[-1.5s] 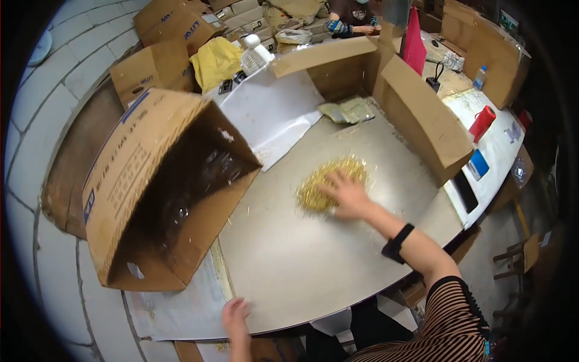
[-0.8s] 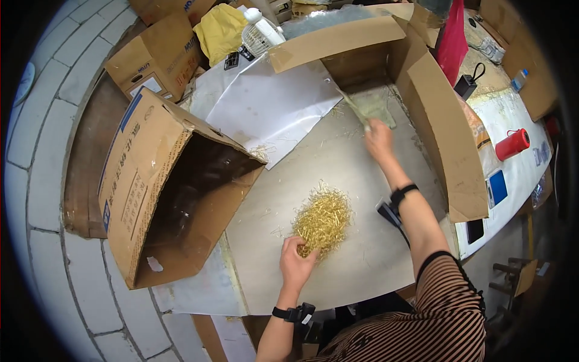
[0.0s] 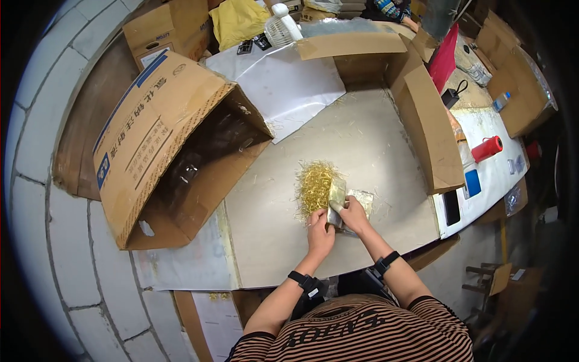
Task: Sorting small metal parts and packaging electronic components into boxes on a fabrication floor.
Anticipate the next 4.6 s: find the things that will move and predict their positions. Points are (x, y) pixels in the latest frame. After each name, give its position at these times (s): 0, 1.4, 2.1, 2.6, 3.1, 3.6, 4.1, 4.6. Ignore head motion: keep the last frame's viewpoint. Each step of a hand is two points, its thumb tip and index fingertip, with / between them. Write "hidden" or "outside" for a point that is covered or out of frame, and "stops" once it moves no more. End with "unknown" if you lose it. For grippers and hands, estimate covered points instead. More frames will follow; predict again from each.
clump of gold metal pins: (317, 187) (298, 186) (319, 169) (295, 170) (282, 172) (304, 159) (338, 158) (351, 174)
folded greenish scoop sheet: (348, 205) (335, 194) (346, 171) (314, 168) (292, 174) (329, 150) (362, 144) (383, 148)
left hand: (329, 226)/(329, 213) (310, 220)/(306, 206) (237, 258)/(223, 251) stops
right hand: (333, 203)/(344, 200) (318, 209)/(331, 197) (342, 171)/(344, 163) (319, 171)/(318, 159) (295, 170)/(295, 155) (331, 149)/(332, 138) (362, 144)/(362, 132) (385, 143)/(390, 147)

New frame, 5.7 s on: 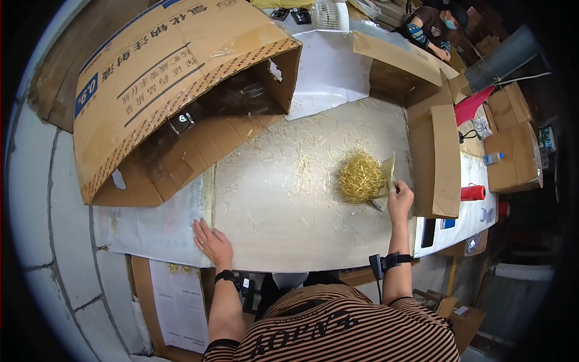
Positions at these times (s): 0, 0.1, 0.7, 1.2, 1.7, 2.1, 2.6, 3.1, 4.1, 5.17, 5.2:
clump of gold metal pins: (360, 176) (360, 176) (354, 178) (350, 176) (346, 171) (327, 143) (302, 131) (383, 132) (383, 163) (354, 164) (356, 165)
folded greenish scoop sheet: (387, 179) (387, 176) (378, 169) (368, 172) (370, 164) (354, 145) (330, 136) (408, 134) (411, 170) (382, 177) (384, 177)
right hand: (390, 186)/(391, 184) (392, 184)/(394, 182) (378, 177)/(383, 182) (362, 174)/(379, 170) (364, 166)/(365, 162) (350, 141)/(343, 140) (337, 129)/(328, 129) (404, 131)/(398, 127) (412, 168)/(406, 167) (382, 170)/(377, 170) (384, 169)/(379, 170)

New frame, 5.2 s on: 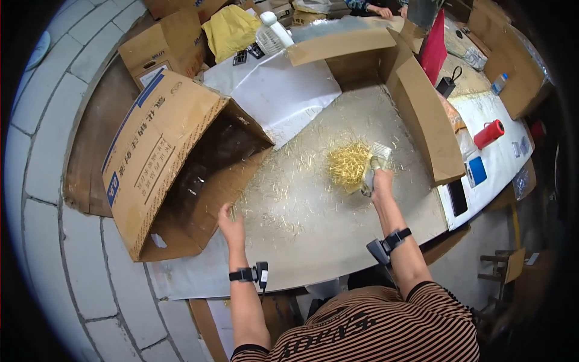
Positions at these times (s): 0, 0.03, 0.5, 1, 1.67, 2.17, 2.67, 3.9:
clump of gold metal pins: (349, 164) (351, 164) (370, 144) (375, 146) (376, 185) (338, 189) (315, 186) (363, 119)
folded greenish scoop sheet: (376, 165) (378, 165) (399, 145) (396, 154) (379, 209) (363, 182) (339, 177) (378, 110)
left hand: (238, 212)/(230, 205) (240, 217)/(230, 209) (249, 262)/(234, 263) (251, 260)/(236, 261) unknown
right hand: (373, 158)/(370, 161) (374, 157)/(371, 159) (393, 138)/(389, 139) (395, 151)/(390, 148) (394, 191)/(385, 188) (360, 180)/(356, 178) (332, 171)/(330, 172) (372, 106)/(372, 105)

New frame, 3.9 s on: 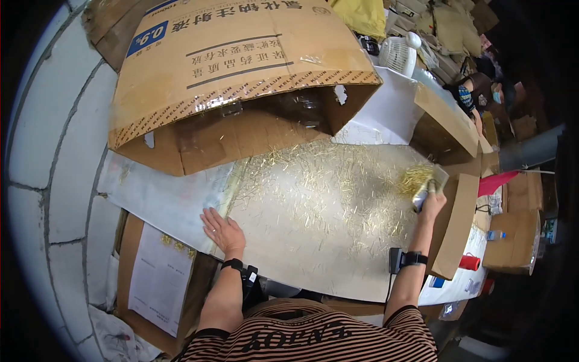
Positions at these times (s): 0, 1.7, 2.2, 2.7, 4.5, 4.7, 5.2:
clump of gold metal pins: (416, 180) (436, 165) (411, 197) (357, 231) (338, 188) (350, 187) (367, 199)
folded greenish scoop sheet: (432, 186) (452, 172) (433, 209) (355, 252) (360, 198) (374, 197) (383, 218)
right hand: (432, 180)/(430, 178) (452, 172)/(453, 173) (430, 204)/(428, 202) (377, 240)/(369, 231) (362, 186)/(356, 186) (374, 186)/(368, 186) (388, 205)/(384, 204)

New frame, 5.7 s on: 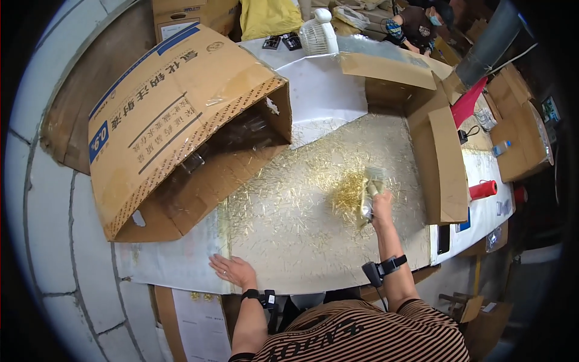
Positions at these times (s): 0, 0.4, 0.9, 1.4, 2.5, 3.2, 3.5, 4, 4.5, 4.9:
clump of gold metal pins: (350, 193) (359, 186) (380, 176) (390, 160) (377, 128) stops
folded greenish scoop sheet: (371, 190) (381, 188) (400, 180) (413, 167) (397, 135) stops
bunch of clear plastic boxes: (214, 148) (214, 148) (214, 148) (214, 148) hidden (237, 182) (228, 187) (229, 190) (229, 193) (231, 204)
right hand: (369, 183)/(366, 184) (380, 183)/(377, 182) (398, 173)/(393, 173) (409, 161)/(404, 162) (241, 121)/(242, 110) (214, 174)/(213, 165) (234, 175)/(230, 162) (248, 157)/(259, 151) (218, 185)/(215, 170) (270, 172)/(266, 148)

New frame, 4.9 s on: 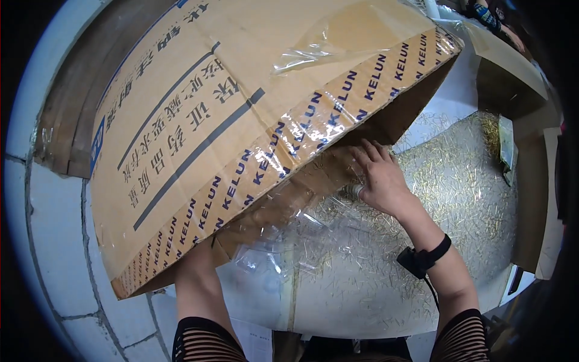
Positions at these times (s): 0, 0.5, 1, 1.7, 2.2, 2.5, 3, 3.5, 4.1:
bunch of clear plastic boxes: (299, 231) (287, 232) (283, 252) (317, 295) (317, 295) hidden hidden hidden hidden
left hand: (233, 186)/(235, 181) (251, 204)/(248, 198) (255, 270)/(251, 253) (263, 340)/(258, 329) outside (399, 359)/(401, 355) (481, 332)/(479, 328) unknown
right hand: (360, 186)/(357, 149) (340, 203)/(327, 180) (315, 288)/(298, 274) (448, 287)/(462, 269) (453, 296)/(468, 280) (450, 342)/(456, 333) outside outside outside

